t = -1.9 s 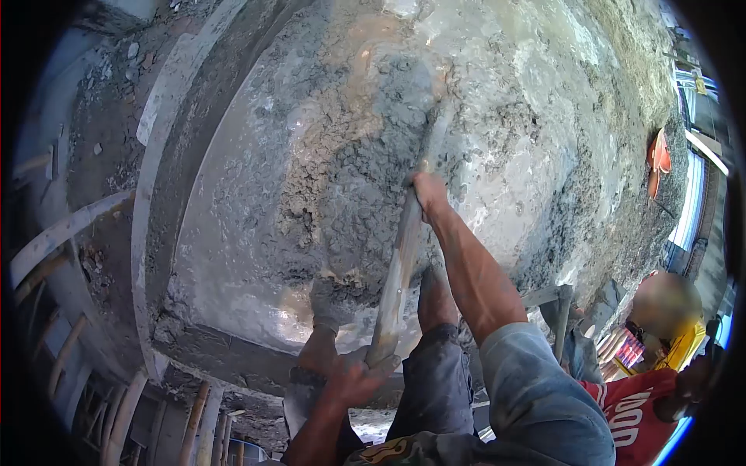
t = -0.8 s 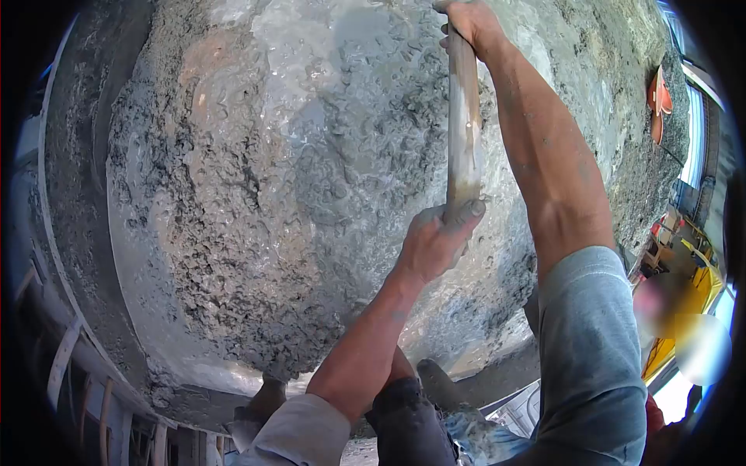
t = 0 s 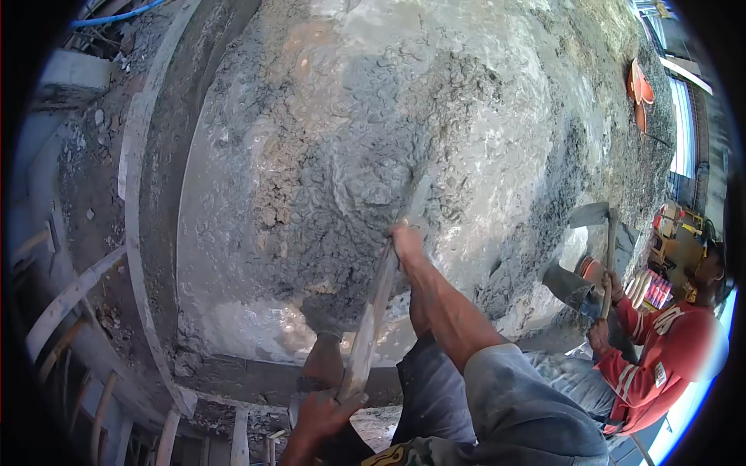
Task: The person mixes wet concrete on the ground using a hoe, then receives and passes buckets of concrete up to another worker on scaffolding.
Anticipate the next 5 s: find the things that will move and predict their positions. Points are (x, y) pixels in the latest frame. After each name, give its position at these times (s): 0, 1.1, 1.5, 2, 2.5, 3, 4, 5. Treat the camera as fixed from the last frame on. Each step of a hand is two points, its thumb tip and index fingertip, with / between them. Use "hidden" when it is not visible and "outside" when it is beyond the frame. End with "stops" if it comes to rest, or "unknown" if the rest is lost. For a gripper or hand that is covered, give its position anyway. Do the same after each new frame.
wooden-handled hoe: (390, 259) (513, 126) (477, 182) (375, 346) (506, 99) (486, 142) (398, 282) (313, 326)
left hand: (365, 402)/(348, 402) (507, 196)/(515, 186) (451, 282)/(457, 270) (318, 463)/(300, 455) (487, 168)/(479, 173) (482, 214)/(472, 220) (320, 398)/(306, 381) (296, 450)/(283, 439)
right hand: (391, 229)/(391, 232) (508, 88)/(508, 91) (478, 144)/(480, 147) (369, 335)/(371, 334) (505, 72)/(511, 77) (485, 101)/(481, 103) (394, 260)/(390, 263) (300, 322)/(301, 323)

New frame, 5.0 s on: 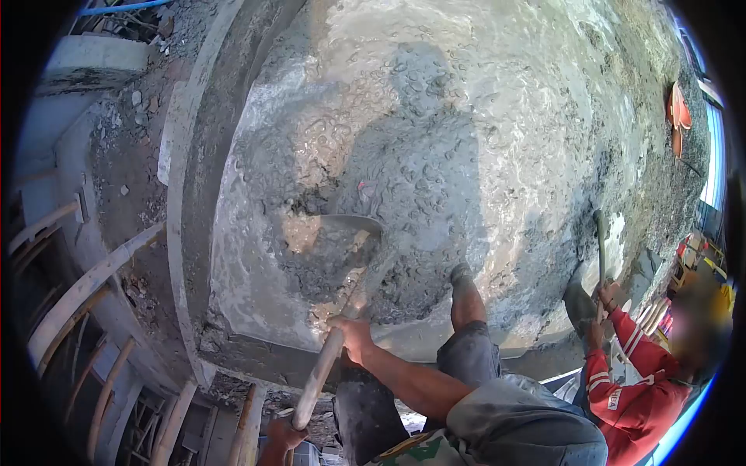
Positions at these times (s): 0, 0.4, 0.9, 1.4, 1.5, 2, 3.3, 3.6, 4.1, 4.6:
wooden-handled hoe: (344, 320) (455, 185) (303, 200) (328, 315) (356, 338) (455, 88) (538, 204) (520, 166) (425, 291) (469, 319)
left hand: (310, 432)/(299, 420) (371, 260)/(367, 252) (289, 288)/(281, 286) (361, 431)/(351, 428) (367, 447)/(360, 442) (457, 162)/(444, 160) (487, 309)/(478, 290) (508, 240)/(495, 237) (406, 407)/(387, 401) (414, 461)/(395, 446)
right hand: (334, 317)/(334, 318) (476, 152)/(473, 156) (308, 147)/(310, 150) (315, 317)/(322, 319) (339, 338)/(344, 337) (454, 48)/(458, 56) (542, 173)/(541, 175) (523, 122)/(522, 126) (422, 255)/(419, 258) (453, 299)/(450, 299)

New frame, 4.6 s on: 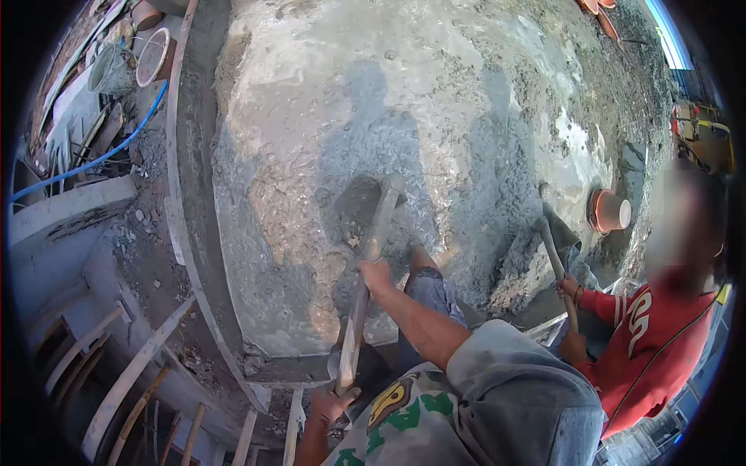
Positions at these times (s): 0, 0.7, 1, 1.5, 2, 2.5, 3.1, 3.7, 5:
wooden-handled hoe: (368, 274) (510, 155) (512, 199) (495, 309) (380, 341) (388, 314) (573, 162) (602, 115) outside
left hand: (357, 390)/(346, 382) (383, 176)/(367, 193) (437, 59)/(421, 73) (400, 21)/(387, 23) outside outside outside outside outside
right hand: (360, 264)/(361, 265) (506, 163)/(503, 162) (509, 212)/(509, 211) (514, 265)/(511, 266) (402, 308)/(404, 309) (401, 258)/(399, 264) (580, 169)/(577, 176) (613, 129)/(611, 133) outside

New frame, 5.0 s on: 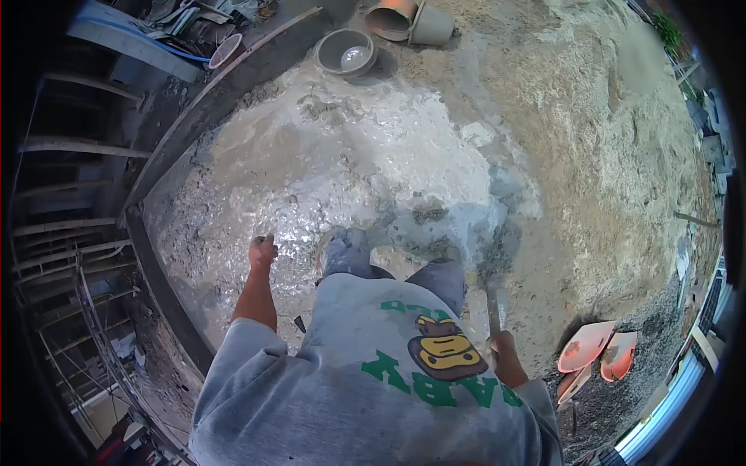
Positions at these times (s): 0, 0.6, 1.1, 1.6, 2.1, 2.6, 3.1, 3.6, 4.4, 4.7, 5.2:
wooden-handled hoe: (494, 320) (547, 262) (539, 264) (531, 266) (521, 268) hidden hidden hidden hidden hidden hidden
left hand: (274, 235)/(274, 243) (351, 315)/(348, 318) (372, 360)/(373, 360) (347, 393)/(352, 393) (337, 364)/(343, 367) (393, 373)/(397, 375) (445, 376)/(449, 377) (398, 370)/(402, 369) (373, 415)/(378, 413) (347, 409)/(356, 408) (370, 428)/(380, 424)
right hand: (488, 344)/(495, 341) (565, 282)/(569, 270) (476, 224)/(475, 212) (418, 248)/(418, 234) (532, 276)/(534, 274) (488, 230)/(489, 223) (404, 268)/(401, 259) outside (418, 288)/(422, 286) (311, 282)/(314, 278) (324, 314)/(325, 307)

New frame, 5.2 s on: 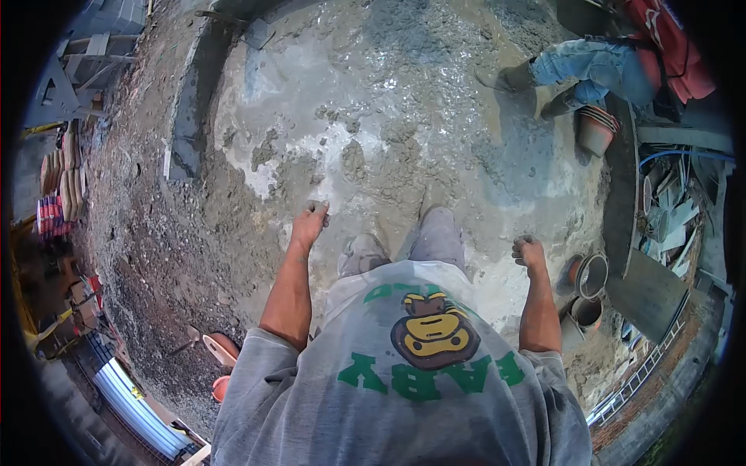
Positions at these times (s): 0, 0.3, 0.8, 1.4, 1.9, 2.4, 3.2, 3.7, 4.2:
left hand: (326, 205)/(322, 214) (272, 286)/(276, 291) (301, 288)/(306, 292) (285, 246)/(291, 251) (292, 279)/(299, 286) (264, 227)/(269, 233) (271, 128)/(273, 139) (290, 116)/(290, 127) (259, 45)/(261, 54)
right hand: (517, 240)/(517, 240) (482, 229)/(486, 226) (487, 202)/(492, 193) (496, 231)/(501, 224) (492, 213)/(496, 206) (467, 175)/(469, 174) (489, 112)/(489, 113) (509, 77)/(510, 81) (464, 27)/(467, 29)

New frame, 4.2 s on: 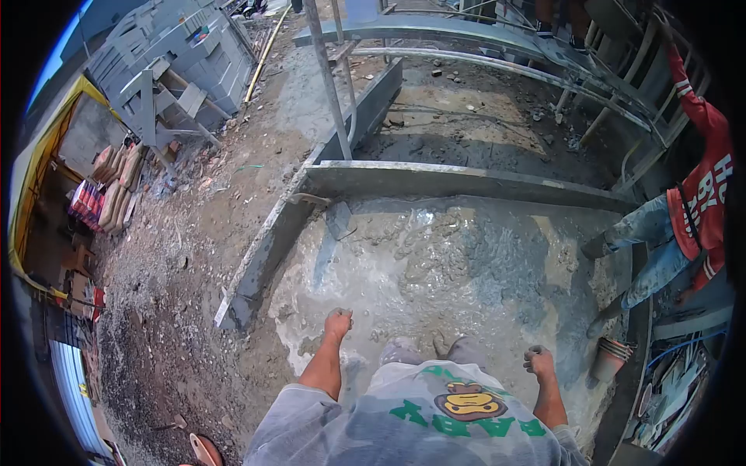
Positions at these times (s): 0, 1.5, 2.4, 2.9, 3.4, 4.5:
cement-stained orange bucket: hidden (638, 339) (638, 339) (638, 339) (597, 269) (624, 105)
left hand: (352, 310)/(351, 318) (572, 200)/(568, 202) (566, 155)/(561, 152) (559, 157)/(555, 156) (566, 162)/(559, 161) (595, 111)/(601, 125)
right hand: (527, 357)/(529, 354) (590, 319)/(585, 322) (574, 251)/(574, 253) (563, 251)/(562, 255) (593, 269)/(600, 287) (653, 77)/(652, 79)

